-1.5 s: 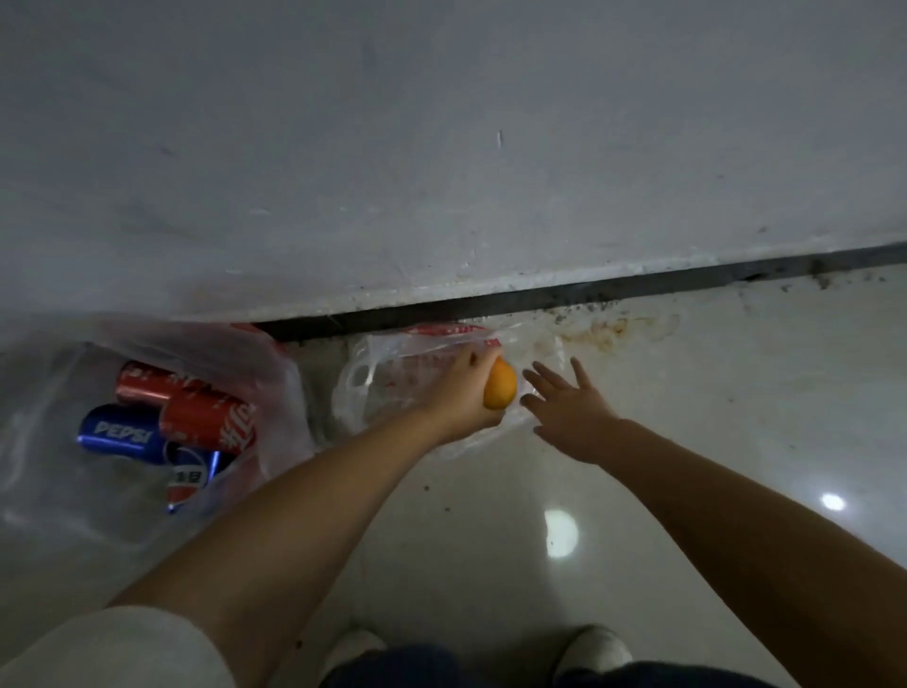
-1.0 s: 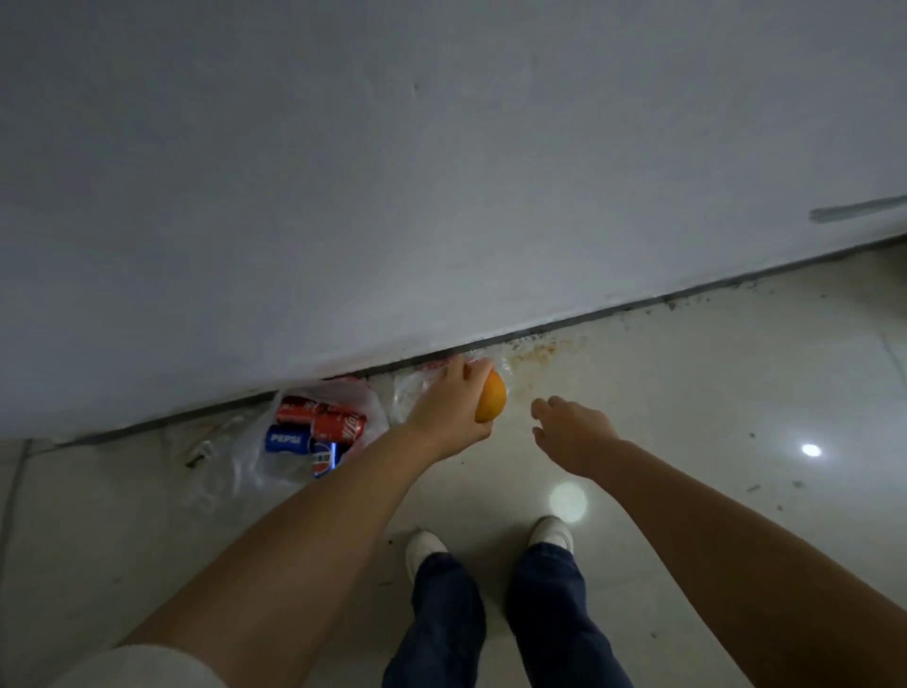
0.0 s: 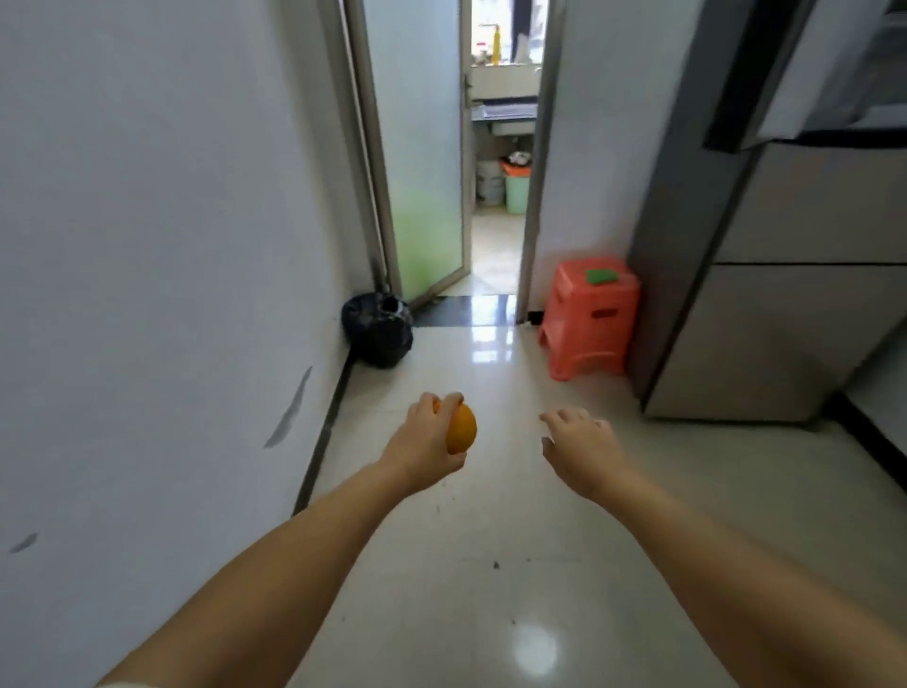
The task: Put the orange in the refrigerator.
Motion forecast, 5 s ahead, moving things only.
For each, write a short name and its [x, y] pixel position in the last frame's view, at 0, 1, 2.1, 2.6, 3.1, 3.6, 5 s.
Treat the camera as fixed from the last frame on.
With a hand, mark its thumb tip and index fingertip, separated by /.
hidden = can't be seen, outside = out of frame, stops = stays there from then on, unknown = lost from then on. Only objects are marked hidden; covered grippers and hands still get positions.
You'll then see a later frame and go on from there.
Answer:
orange: [458, 426] outside outside outside outside outside outside
clear fridge drawer: hidden outside outside outside outside outside [899, 56]
left hand: [468, 451]/[460, 392] outside outside outside outside outside [903, 6]/[887, 7]
right hand: [543, 435]/[539, 412] outside outside outside outside outside outside

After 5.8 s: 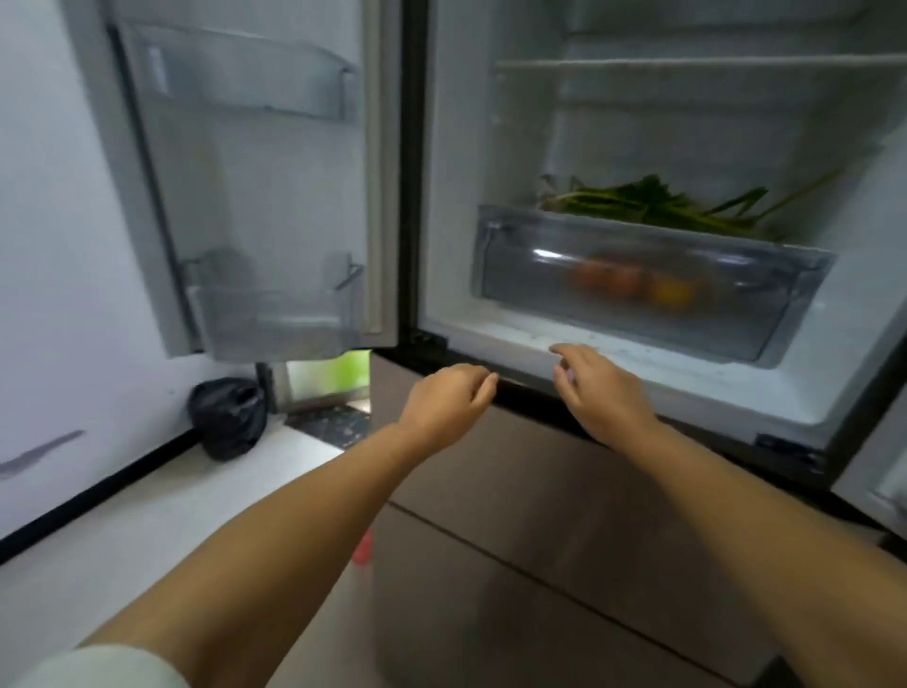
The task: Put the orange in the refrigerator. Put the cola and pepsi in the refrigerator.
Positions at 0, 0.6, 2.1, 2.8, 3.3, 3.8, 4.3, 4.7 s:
left hand: [494, 374]/[483, 398] outside unknown
right hand: [555, 366]/[551, 345] outside unknown

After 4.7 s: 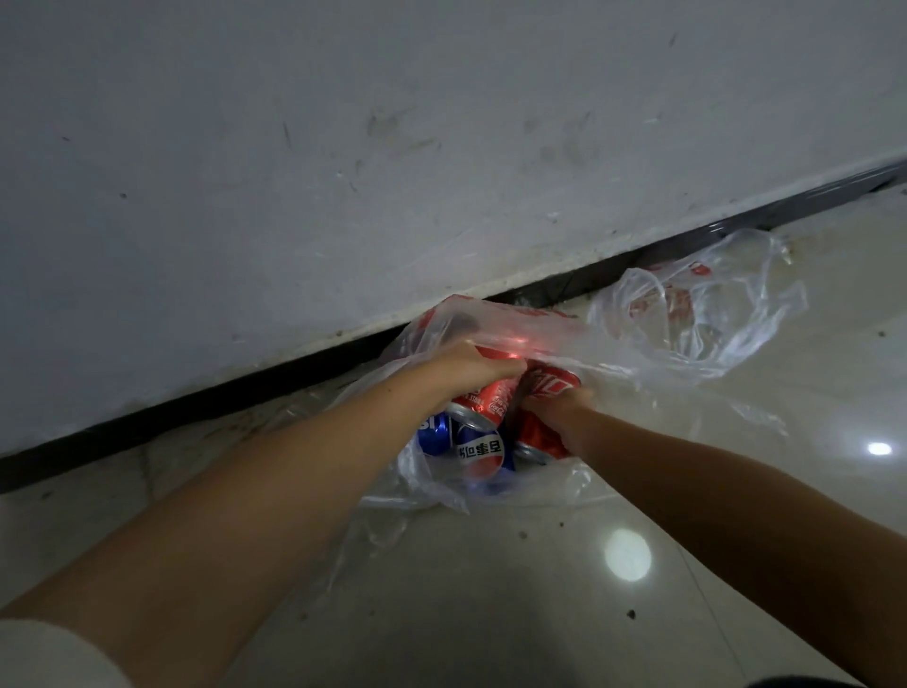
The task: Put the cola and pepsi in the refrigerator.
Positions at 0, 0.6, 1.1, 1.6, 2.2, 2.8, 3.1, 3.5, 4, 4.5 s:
red Coca-Cola can: [546, 411] [617, 411] hidden hidden hidden hidden hidden hidden hidden hidden
left hand: [527, 370]/[506, 359] [554, 390]/[460, 357] unknown
right hand: [511, 396]/[565, 394] [579, 406]/[630, 369] unknown

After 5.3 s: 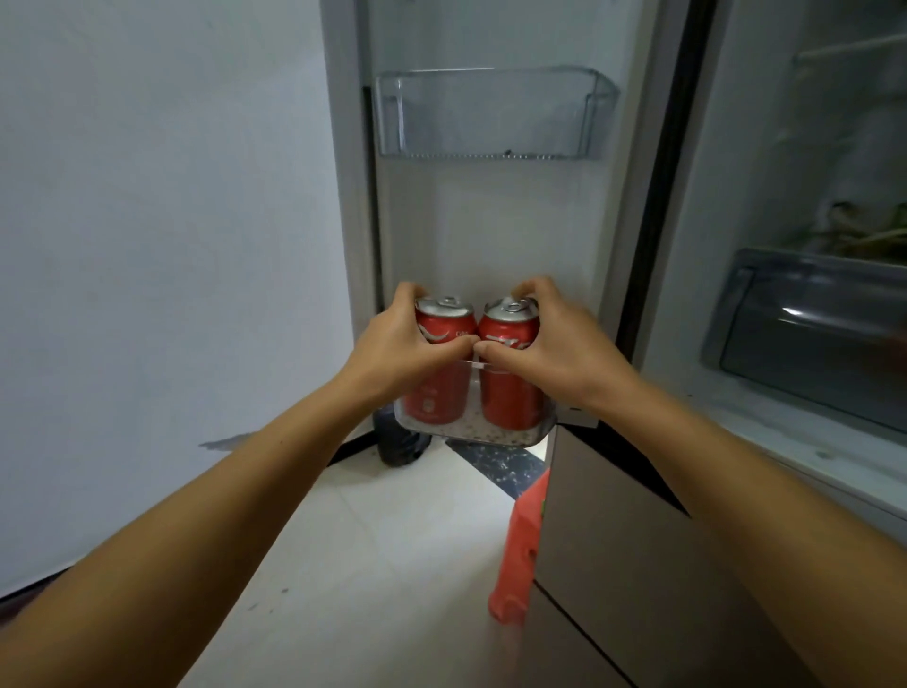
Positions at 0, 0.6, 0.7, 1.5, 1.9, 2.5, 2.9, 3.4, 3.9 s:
red Coca-Cola can: [512, 362] [518, 374] [508, 380] stops
left hand: [476, 337]/[435, 296] [471, 324]/[437, 293] [469, 329]/[434, 292] outside outside outside outside outside outside
right hand: [472, 347]/[509, 296] [497, 334]/[523, 290] [482, 339]/[494, 301] outside outside outside outside outside outside

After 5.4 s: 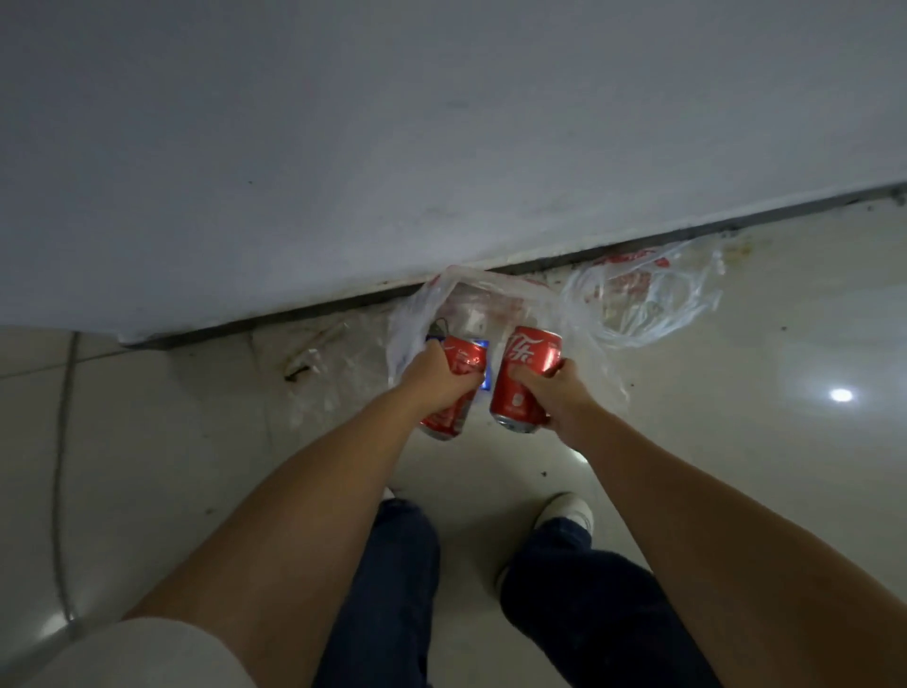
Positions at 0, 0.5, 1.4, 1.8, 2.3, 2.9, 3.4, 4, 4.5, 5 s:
red Coca-Cola can: [452, 387] [523, 465] hidden hidden hidden hidden hidden hidden hidden hidden
red Coca-Cola can: [526, 377] [805, 531] hidden hidden hidden hidden hidden hidden hidden hidden
left hand: [487, 374]/[445, 348] [633, 474]/[515, 352] unknown
right hand: [507, 371]/[538, 364] [760, 538]/[782, 443] unknown

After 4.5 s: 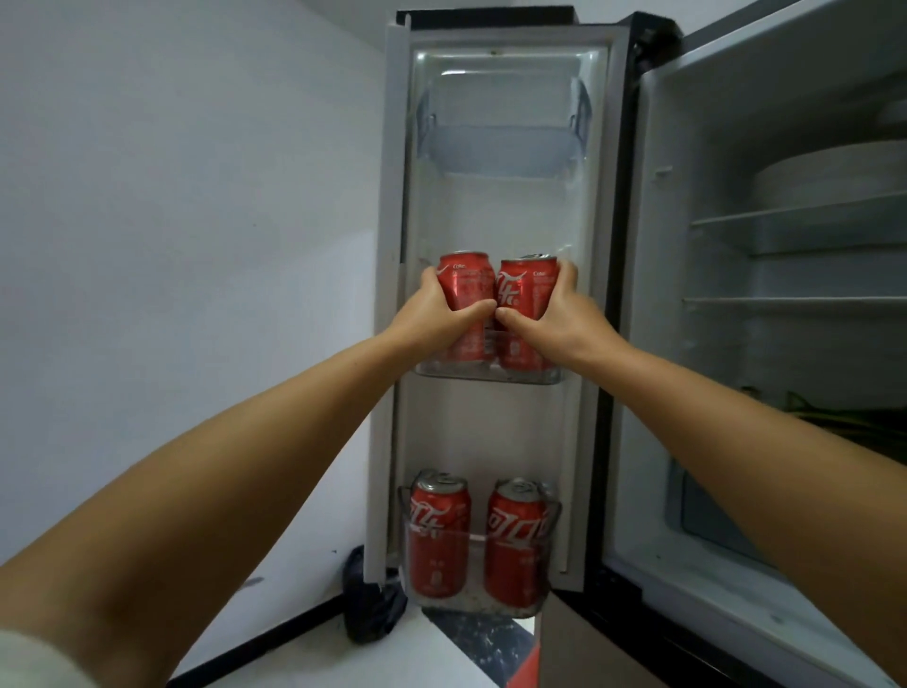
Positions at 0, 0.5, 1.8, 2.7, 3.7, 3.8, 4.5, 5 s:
red Coca-Cola can: [465, 306] [445, 310] hidden hidden hidden hidden hidden hidden
left hand: [496, 302]/[451, 276] [467, 377]/[417, 317] outside outside outside outside outside outside
right hand: [496, 307]/[552, 257] [517, 387]/[581, 324] outside outside outside outside outside outside

